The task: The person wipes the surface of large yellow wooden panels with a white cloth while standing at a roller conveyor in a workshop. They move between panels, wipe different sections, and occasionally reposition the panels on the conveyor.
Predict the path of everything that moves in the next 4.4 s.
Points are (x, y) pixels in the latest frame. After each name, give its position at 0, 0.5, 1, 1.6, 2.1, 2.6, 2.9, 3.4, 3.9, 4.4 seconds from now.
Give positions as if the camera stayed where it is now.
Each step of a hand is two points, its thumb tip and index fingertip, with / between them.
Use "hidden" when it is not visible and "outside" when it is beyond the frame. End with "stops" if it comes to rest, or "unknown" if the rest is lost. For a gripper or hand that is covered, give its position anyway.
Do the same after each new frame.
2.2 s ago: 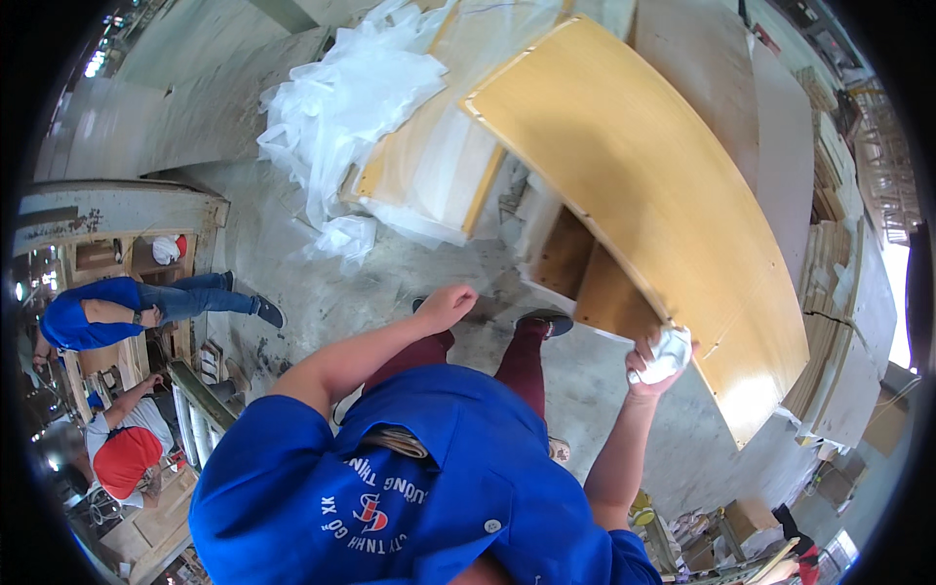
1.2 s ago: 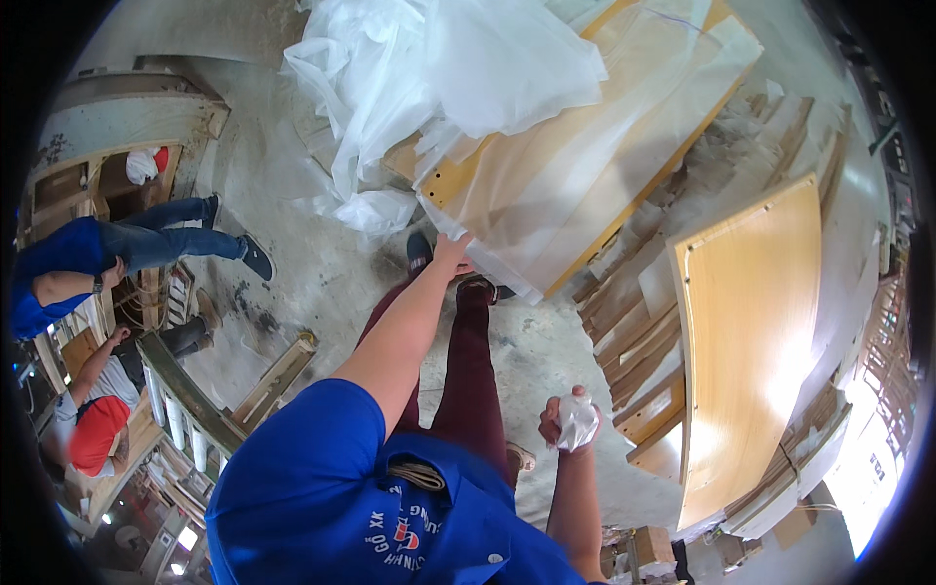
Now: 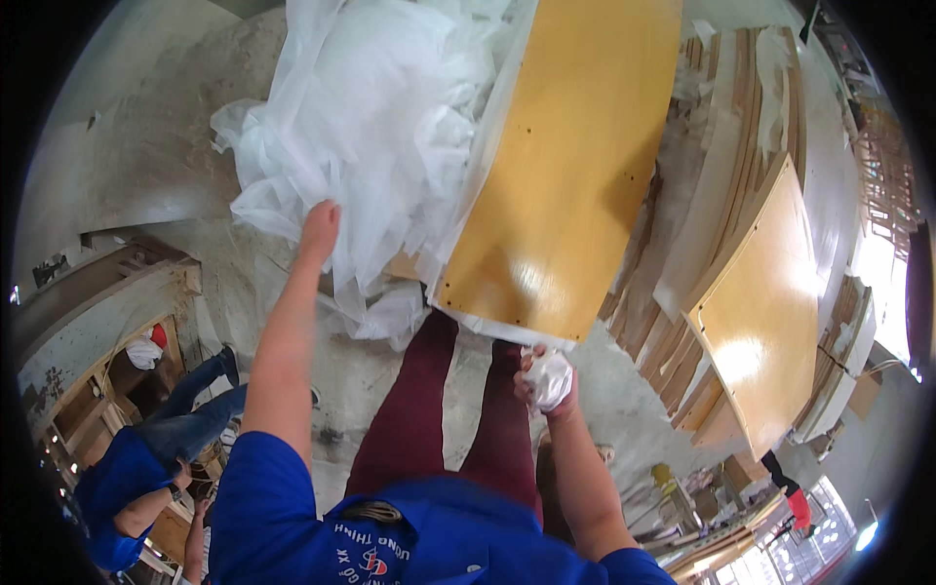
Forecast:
white cloth-like pouch: (548, 379) (554, 364) (548, 290) stops
flat yellow wooden panel with holes: (567, 161) (567, 161) (567, 161) (567, 161) (576, 197) (559, 202) (536, 185) (554, 195) (596, 283) (622, 302)
translucent white wrapping sheet: (344, 139) (405, 168) (405, 168) hidden hidden hidden hidden hidden hidden hidden
left hand: (340, 206)/(334, 206) (452, 242)/(441, 235) (402, 247)/(392, 240) (460, 270)/(454, 269) (434, 266)/(423, 265) (437, 267)/(433, 275) (393, 240)/(400, 244) (409, 270)/(407, 274) (428, 311)/(441, 332) (520, 132)/(512, 145)
right hand: (560, 347)/(537, 340) (569, 339)/(553, 327) (563, 348)/(547, 342) (541, 335)/(537, 332) (562, 335)/(579, 329) (572, 334)/(579, 336) (523, 335)/(528, 329) (534, 344)/(514, 334) (559, 438)/(547, 423) (572, 468)/(559, 456)

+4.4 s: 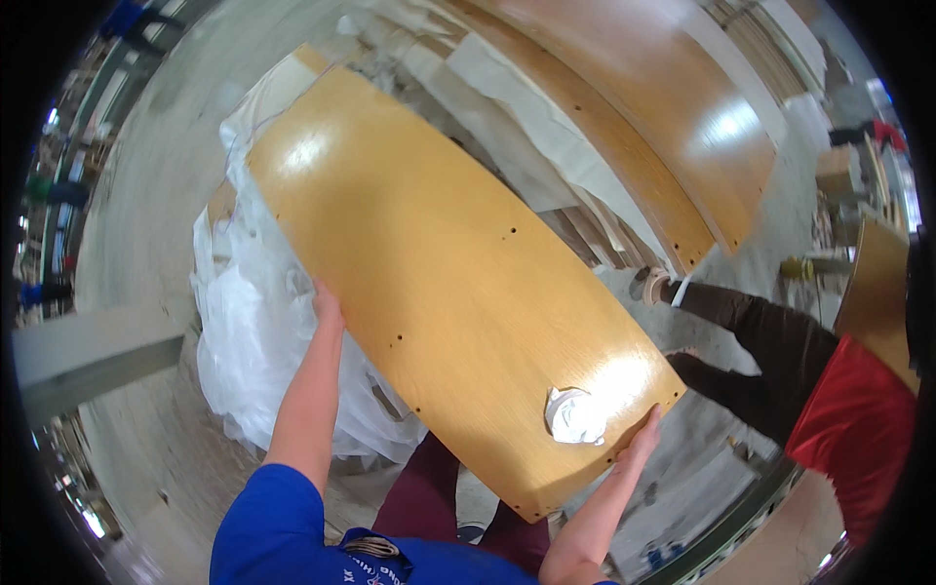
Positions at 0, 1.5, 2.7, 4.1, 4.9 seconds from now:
white cloth-like pouch: (575, 417) (575, 417) (575, 417) (568, 248) (458, 68)
flat yellow wooden panel with holes: (453, 285) (601, 244) (647, 138) (598, 128) (598, 128)
left hand: (315, 271)/(334, 275) (417, 305)/(446, 281) (502, 193)/(515, 213) (485, 364)/(493, 370) (491, 458)/(497, 461)
right hand: (660, 405)/(646, 404) (793, 273)/(781, 275) (784, 156)/(781, 150) (638, 201)/(589, 213) (415, 38)/(420, 37)

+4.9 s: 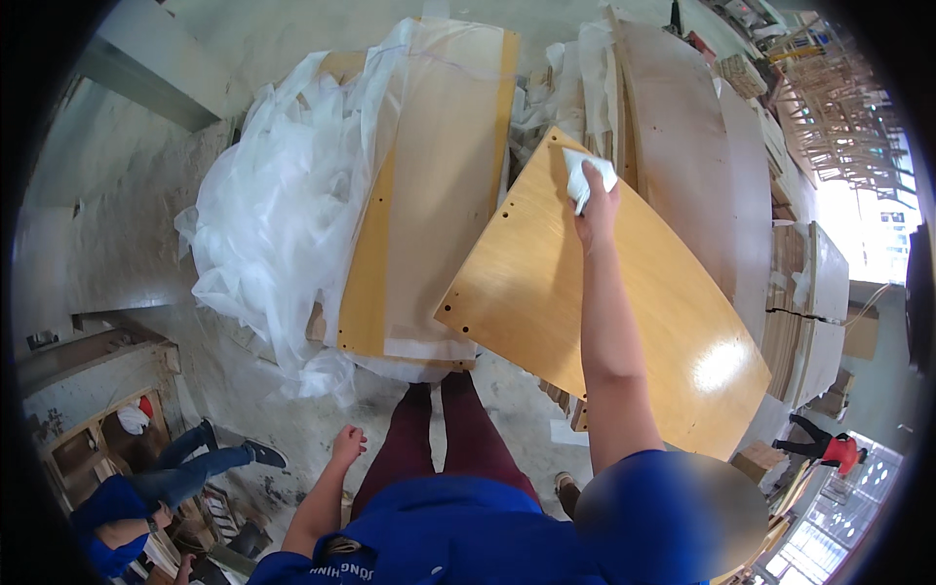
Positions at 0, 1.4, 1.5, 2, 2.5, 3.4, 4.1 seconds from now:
white cloth-like pouch: (588, 178) (555, 202) (549, 213) (545, 230) (514, 283) (527, 330) (493, 324)
left hand: (362, 423)/(363, 428) (356, 415)/(357, 419) (355, 415)/(357, 419) (351, 414)/(352, 419) (347, 411)/(349, 414) (341, 405)/(342, 408) (337, 396)/(337, 399)
right hand: (588, 165)/(592, 162) (541, 193)/(555, 189) (535, 205)/(548, 201) (527, 222)/(540, 218) (492, 281)/(507, 275) (530, 325)/(516, 308) (482, 331)/(500, 320)

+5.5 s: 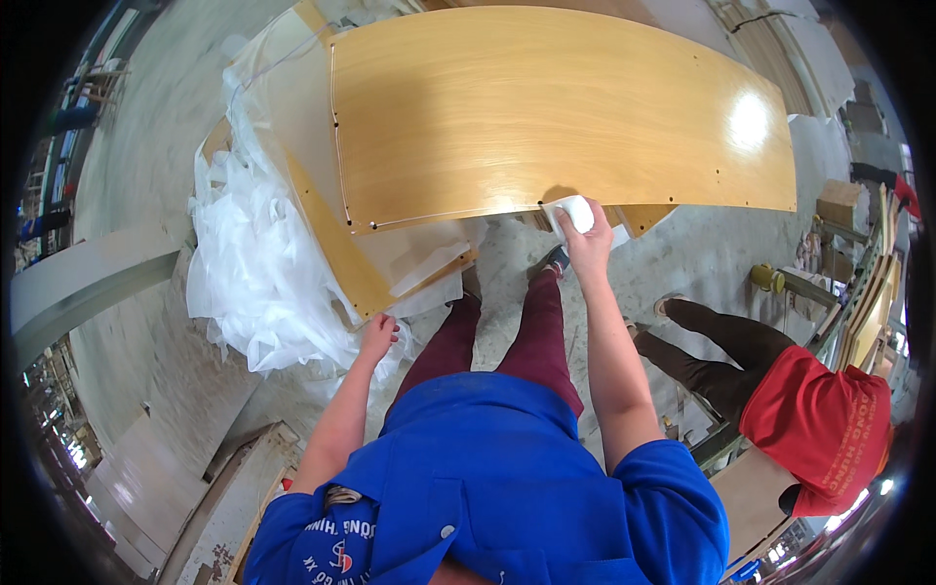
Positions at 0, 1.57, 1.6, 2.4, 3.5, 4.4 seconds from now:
white cloth-like pouch: (570, 215) (697, 215) (700, 215) (747, 222) (792, 223) (754, 123)
left hand: (393, 315)/(394, 320) (610, 115)/(608, 102) (608, 113)/(607, 99) (598, 112)/(600, 92) (595, 111)/(597, 89) (593, 121)/(593, 98)
right hand: (559, 210)/(573, 200) (693, 206)/(698, 204) (697, 207)/(701, 205) (747, 213)/(749, 217) (794, 216)/(796, 222) (763, 118)/(756, 116)

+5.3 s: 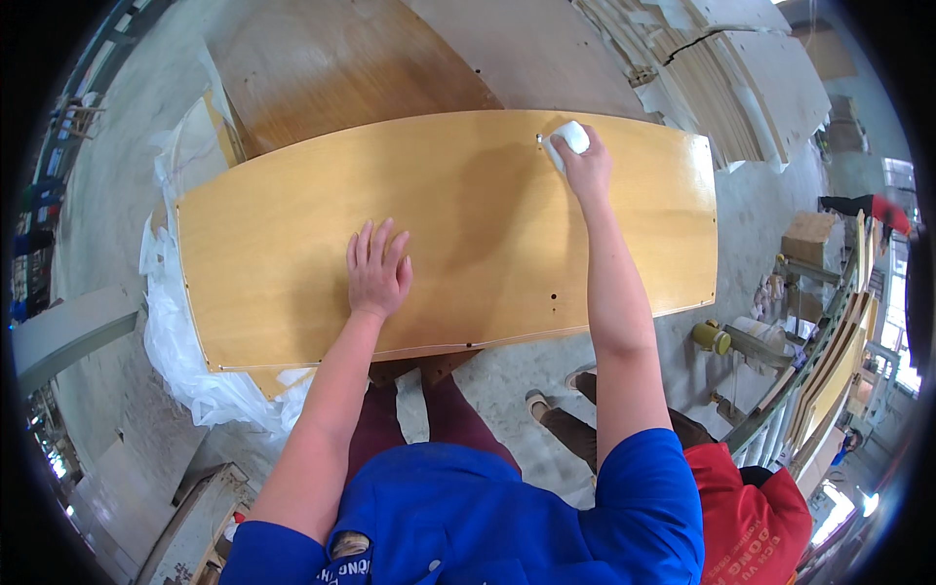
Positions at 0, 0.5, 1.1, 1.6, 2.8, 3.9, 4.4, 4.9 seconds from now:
white cloth-like pouch: (567, 142) (578, 223) (581, 300) (582, 323) (735, 171) (729, 187) (727, 221) (729, 254)
right hand: (553, 137)/(572, 127) (565, 219)/(583, 206) (571, 297)/(588, 285) (575, 317)/(589, 304) (733, 162)/(735, 165) (721, 183)/(730, 183) (720, 217)/(730, 216) (724, 250)/(732, 250)

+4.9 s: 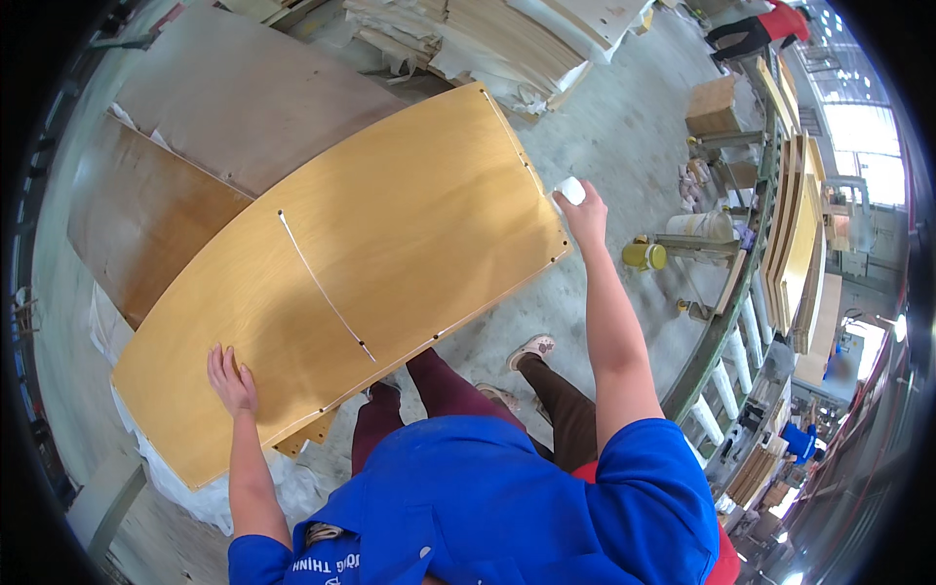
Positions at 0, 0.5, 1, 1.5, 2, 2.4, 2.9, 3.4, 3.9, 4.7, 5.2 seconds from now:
white cloth-like pouch: (569, 192) (589, 241) (592, 264) (648, 318) (726, 291) (767, 265) (766, 221) (792, 156) (786, 143) (794, 121) (796, 124)
yellow wooden panel with cross rails: (800, 241) (800, 241) (800, 241) (800, 241) (800, 241) (800, 241) (800, 241) (800, 241) (800, 241) (804, 194) (791, 226)
left hand: (240, 363)/(228, 344) (239, 359)/(227, 340) (239, 355)/(228, 337) (455, 298)/(447, 298) (621, 199)/(620, 196) (602, 159)/(596, 155) (708, 112)/(700, 107) (769, 136)/(768, 134) (786, 142)/(788, 150) (793, 117)/(795, 124) (796, 122)/(795, 121)
right hand: (557, 192)/(572, 184) (579, 240)/(592, 235) (599, 254)/(597, 252) (659, 316)/(652, 304) (732, 289)/(734, 270) (774, 269)/(774, 249) (771, 232)/(772, 211) (794, 155)/(793, 144) (794, 149)/(791, 148) (816, 147)/(817, 149) (809, 171)/(814, 173)

